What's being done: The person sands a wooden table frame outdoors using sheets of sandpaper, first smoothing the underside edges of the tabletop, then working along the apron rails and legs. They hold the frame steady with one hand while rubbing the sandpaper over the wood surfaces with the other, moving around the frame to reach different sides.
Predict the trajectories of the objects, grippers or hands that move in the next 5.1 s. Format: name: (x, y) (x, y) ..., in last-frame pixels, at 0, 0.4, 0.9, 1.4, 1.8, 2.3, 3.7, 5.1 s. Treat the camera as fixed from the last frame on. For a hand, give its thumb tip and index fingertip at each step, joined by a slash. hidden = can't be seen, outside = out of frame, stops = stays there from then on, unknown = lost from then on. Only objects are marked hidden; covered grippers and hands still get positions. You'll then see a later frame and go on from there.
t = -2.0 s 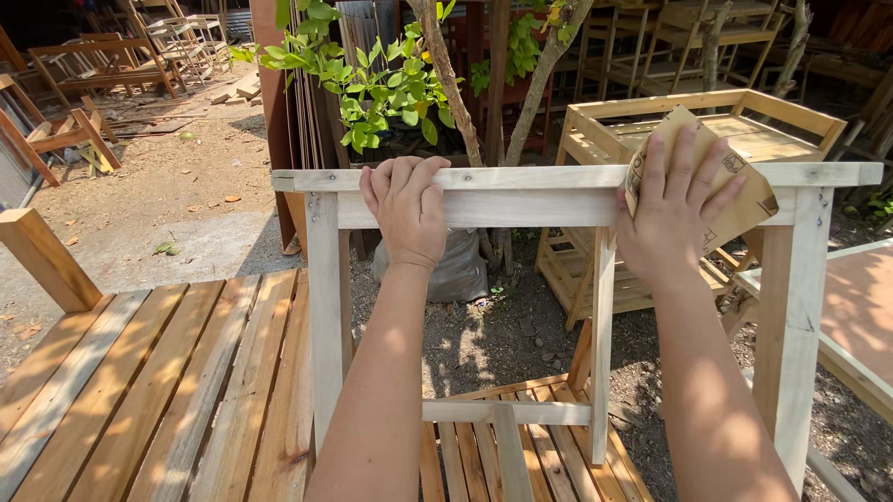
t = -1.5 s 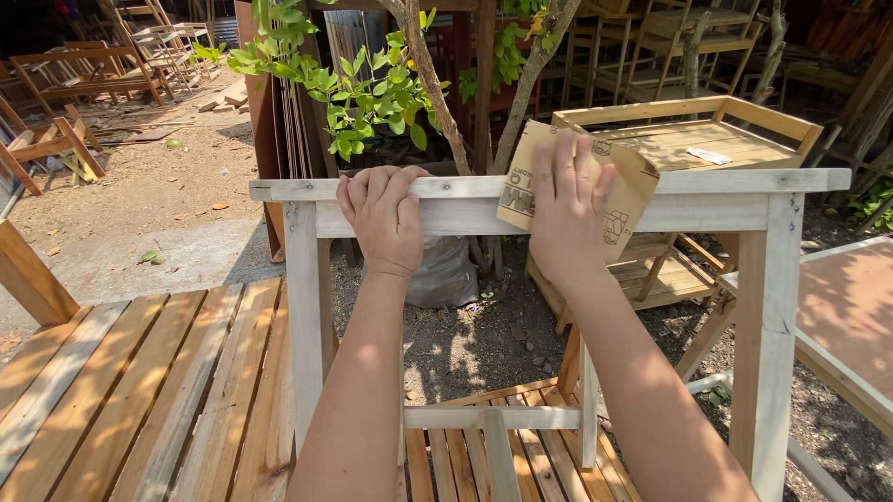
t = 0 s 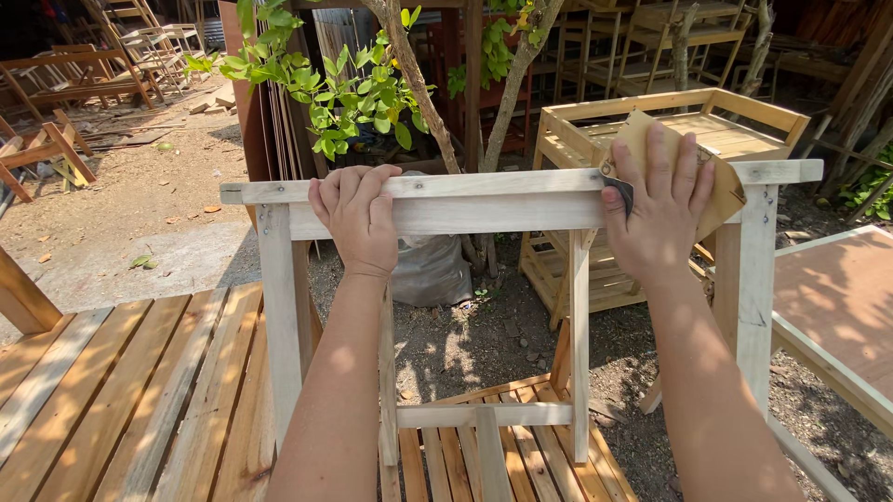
tan sandpaper sheet with dark grit side: (673, 176) (482, 198) (782, 182) (770, 176) (623, 179) (830, 175) (745, 171) (639, 189)
left hand: (386, 195)/(397, 176) (391, 187)/(396, 175) (459, 185)/(439, 167) (515, 191)/(509, 164) (514, 191)/(510, 167) (514, 191)/(512, 164) (513, 193)/(510, 168) (527, 194)/(522, 167)
right hand: (604, 189)/(615, 144) (432, 234)/(430, 167) (737, 162)/(780, 131) (708, 165)/(734, 124) (551, 184)/(580, 136) (776, 140)/(840, 108) (676, 157)/(726, 119) (582, 199)/(637, 164)

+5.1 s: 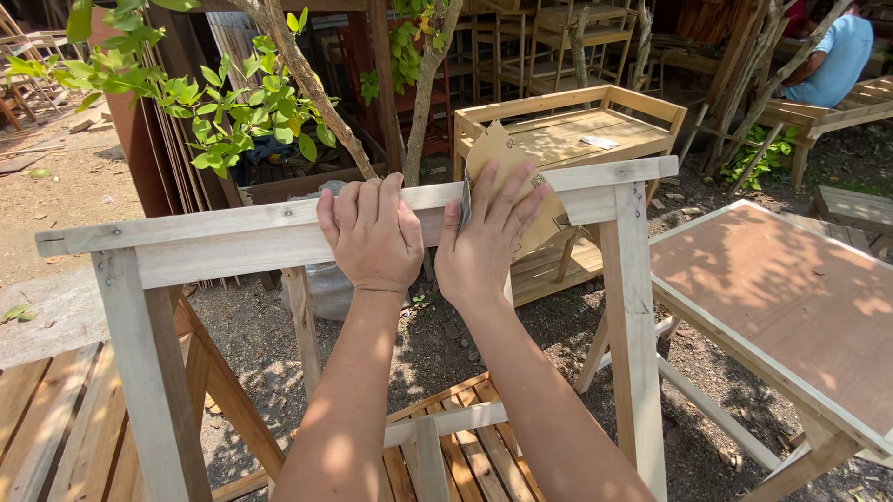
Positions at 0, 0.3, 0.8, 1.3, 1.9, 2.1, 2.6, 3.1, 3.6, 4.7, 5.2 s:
tan sandpaper sheet with dark grit side: (511, 190) (693, 148) (653, 165) (618, 168) (629, 166) (689, 158) (662, 179) (386, 252) (394, 243) (367, 250) (547, 222)
left hand: (403, 203)/(396, 177) (402, 204)/(395, 178) (402, 204)/(396, 181) (405, 206)/(395, 179) (404, 207)/(395, 184) (404, 208)/(393, 183) (385, 220)/(365, 173) (299, 260)/(283, 204) (388, 279)/(368, 233) (390, 283)/(378, 239) (556, 258)/(576, 213)
right hand: (462, 202)/(507, 167) (671, 126)/(734, 149) (628, 142)/(677, 138) (579, 162)/(629, 148) (595, 155)/(644, 148) (668, 139)/(723, 166) (614, 165)/(652, 137) (368, 282)/(321, 257) (402, 274)/(382, 237) (409, 272)/(393, 232) (556, 262)/(587, 216)

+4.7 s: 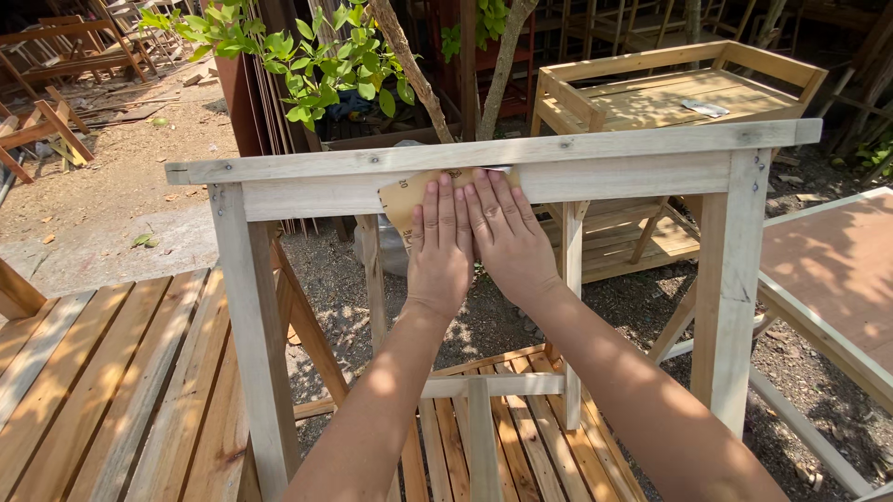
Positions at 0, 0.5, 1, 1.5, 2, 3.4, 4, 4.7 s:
tan sandpaper sheet with dark grit side: (444, 204) (642, 187) (456, 207) (612, 196) (471, 202) (527, 200) (555, 198) (617, 194)
left hand: (463, 240)/(455, 193) (648, 228)/(680, 178) (443, 244)/(444, 191) (628, 229)/(651, 179) (470, 236)/(480, 190) (540, 229)/(555, 185) (569, 225)/(606, 183) (665, 225)/(707, 179)
right hand: (483, 229)/(472, 186) (646, 233)/(693, 183) (451, 237)/(441, 192) (635, 218)/(660, 172) (500, 237)/(495, 188) (565, 230)/(574, 184) (591, 239)/(620, 186) (680, 252)/(729, 195)

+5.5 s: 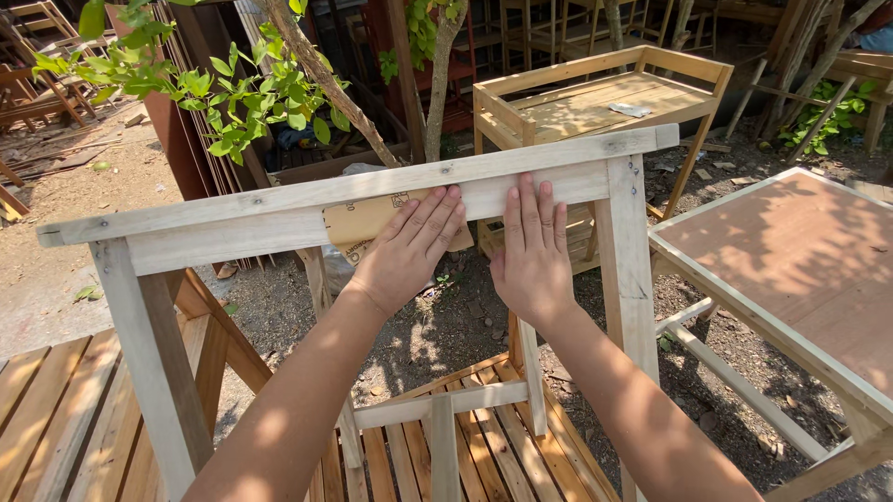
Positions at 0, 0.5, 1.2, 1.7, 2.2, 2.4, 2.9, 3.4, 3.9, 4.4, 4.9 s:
tan sandpaper sheet with dark grit side: (396, 223) (523, 206) (440, 247) (493, 213) (496, 217) (454, 233) (465, 245) (547, 237) (574, 232) (511, 223) (280, 259)
left hand: (435, 248)/(461, 202) (579, 227)/(606, 179) (404, 251)/(408, 232) (383, 243)/(380, 172) (376, 222)/(377, 164) (380, 220)/(376, 168) (368, 252)/(400, 209) (364, 258)/(388, 211) (351, 253)/(364, 208) (295, 259)/(281, 214) (246, 272)/(180, 226)
right hand: (499, 254)/(518, 192) (577, 261)/(600, 197) (449, 271)/(441, 238) (471, 263)/(456, 205) (456, 237)/(460, 194) (424, 256)/(414, 210) (443, 249)/(454, 198) (513, 240)/(538, 182) (517, 241)/(557, 182) (494, 253)/(495, 201) (271, 290)/(225, 262)

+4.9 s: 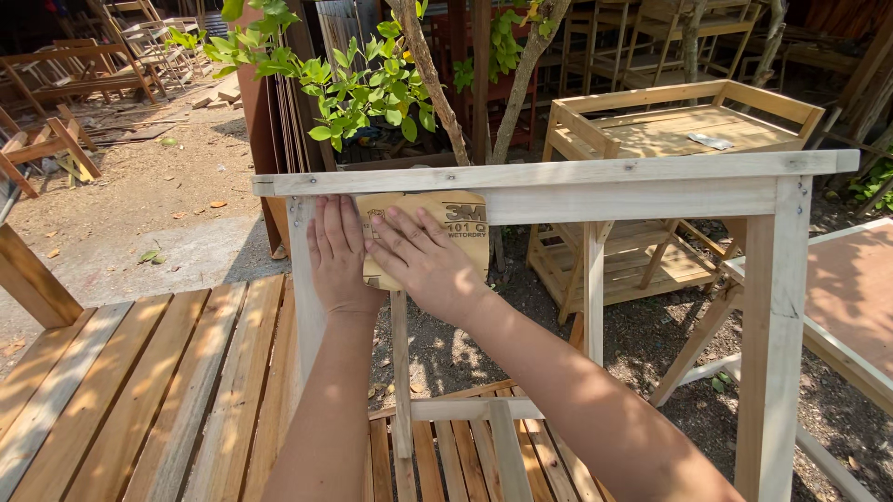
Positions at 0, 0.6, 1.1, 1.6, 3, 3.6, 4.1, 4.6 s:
tan sandpaper sheet with dark grit side: (424, 240) (657, 230) (424, 234) (642, 227) (468, 222) (389, 225) (614, 214) (370, 224)
left hand: (378, 250)/(337, 199) (364, 240)/(325, 197) (364, 239)/(325, 201) (357, 246)/(326, 200) (351, 247)/(309, 202) (347, 240)/(277, 214) (348, 253)/(290, 208) (318, 243)/(278, 218)
right hand: (409, 269)/(378, 237) (660, 237)/(645, 196) (423, 251)/(399, 210) (629, 248)/(621, 200) (445, 240)/(417, 205) (360, 247)/(331, 212) (574, 225)/(546, 196) (327, 246)/(304, 212)

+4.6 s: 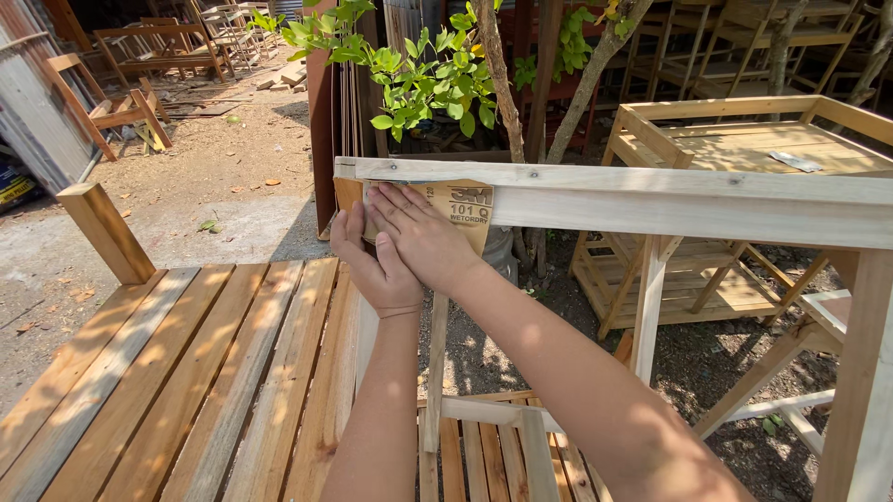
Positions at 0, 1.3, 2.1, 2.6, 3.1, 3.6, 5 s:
tan sandpaper sheet with dark grit side: (433, 220) (643, 234) (762, 242) (665, 238) outside outside (889, 326)
left hand: (382, 235)/(346, 206) (397, 229)/(371, 202) (485, 224)/(441, 185) (595, 264)/(585, 209) (699, 285)/(709, 226) (668, 274)/(691, 217) (736, 280)/(785, 220)
right hand: (388, 238)/(370, 202) (616, 248)/(586, 210) (753, 264)/(707, 219) (642, 263)/(613, 221) outside (871, 296)/(849, 238) (797, 325)/(825, 266)

